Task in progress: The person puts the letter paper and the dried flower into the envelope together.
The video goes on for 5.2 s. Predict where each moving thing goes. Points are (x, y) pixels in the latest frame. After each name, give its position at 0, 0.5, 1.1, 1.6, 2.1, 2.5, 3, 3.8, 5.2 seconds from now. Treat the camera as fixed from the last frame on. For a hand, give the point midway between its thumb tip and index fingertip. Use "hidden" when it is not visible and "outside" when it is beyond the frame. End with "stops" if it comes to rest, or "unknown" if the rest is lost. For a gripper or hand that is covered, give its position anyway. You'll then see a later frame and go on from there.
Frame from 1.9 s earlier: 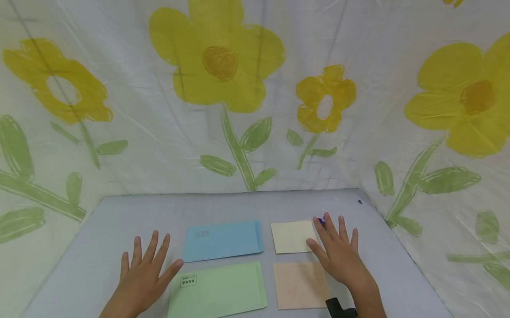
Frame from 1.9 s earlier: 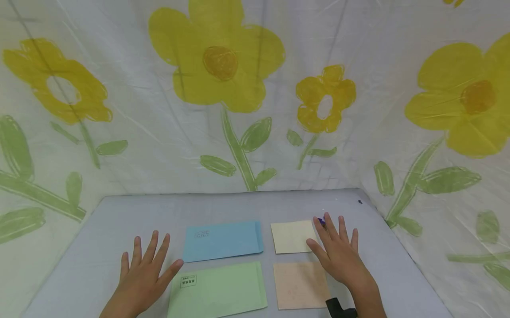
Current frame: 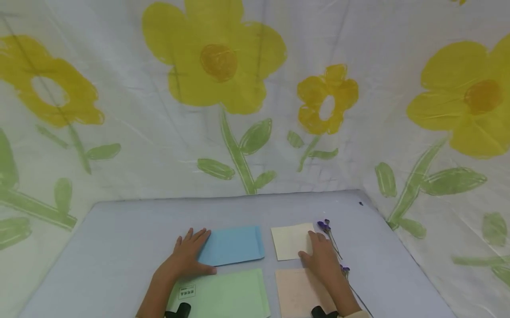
cream letter paper: (294, 241) (296, 241) (293, 230) (283, 231) (279, 233) stops
right hand: (303, 243) (309, 237) (310, 224) (300, 223) (295, 226) (297, 227) (296, 227) stops

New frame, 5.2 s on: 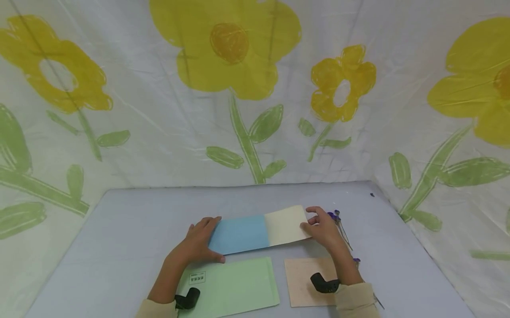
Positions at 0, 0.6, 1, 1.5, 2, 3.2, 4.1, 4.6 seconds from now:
cream letter paper: (287, 225) (282, 228) (279, 228) (278, 228) (277, 229) (274, 230) stops
right hand: (302, 218) (298, 223) (293, 225) (289, 227) (288, 225) (281, 230) (277, 231) (274, 232)

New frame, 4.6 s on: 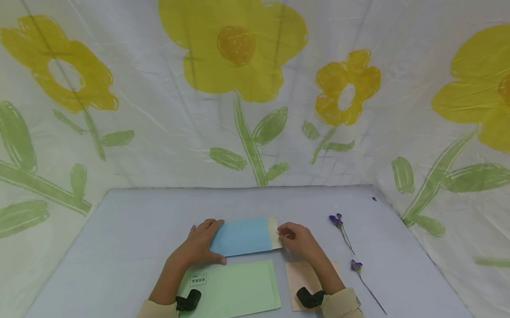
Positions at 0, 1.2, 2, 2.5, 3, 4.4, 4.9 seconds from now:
right hand: (276, 235) (271, 235) (269, 236) (268, 236) (268, 235) (273, 233) (330, 219)

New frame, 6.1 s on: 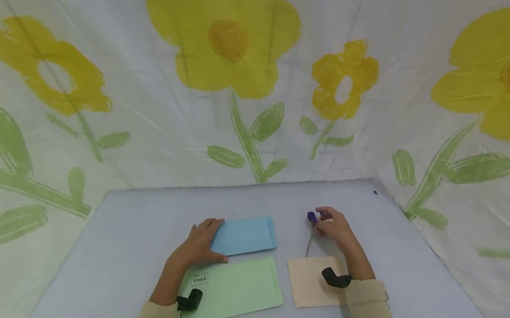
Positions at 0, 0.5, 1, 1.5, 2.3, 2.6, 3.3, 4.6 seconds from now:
purple dried flower sprig: (312, 226) (307, 232) (311, 237) (303, 231) (297, 222) (294, 220) (285, 226) (277, 230)
right hand: (313, 218) (311, 216) (307, 224) (306, 219) (305, 213) (302, 213) (290, 219) (280, 230)

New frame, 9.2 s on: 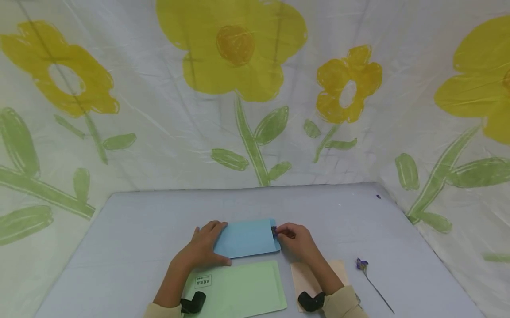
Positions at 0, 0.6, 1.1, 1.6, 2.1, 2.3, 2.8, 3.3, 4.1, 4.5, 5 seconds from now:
peach letter paper: (320, 284) (320, 284) (320, 284) (320, 284) (320, 284) (320, 284) (320, 284) (319, 286) (310, 277) (305, 281) (304, 286)
right hand: (274, 235) (273, 233) (274, 233) (274, 229) (275, 230) (281, 232) (315, 262) (318, 265) (305, 255) (301, 259) (297, 265)

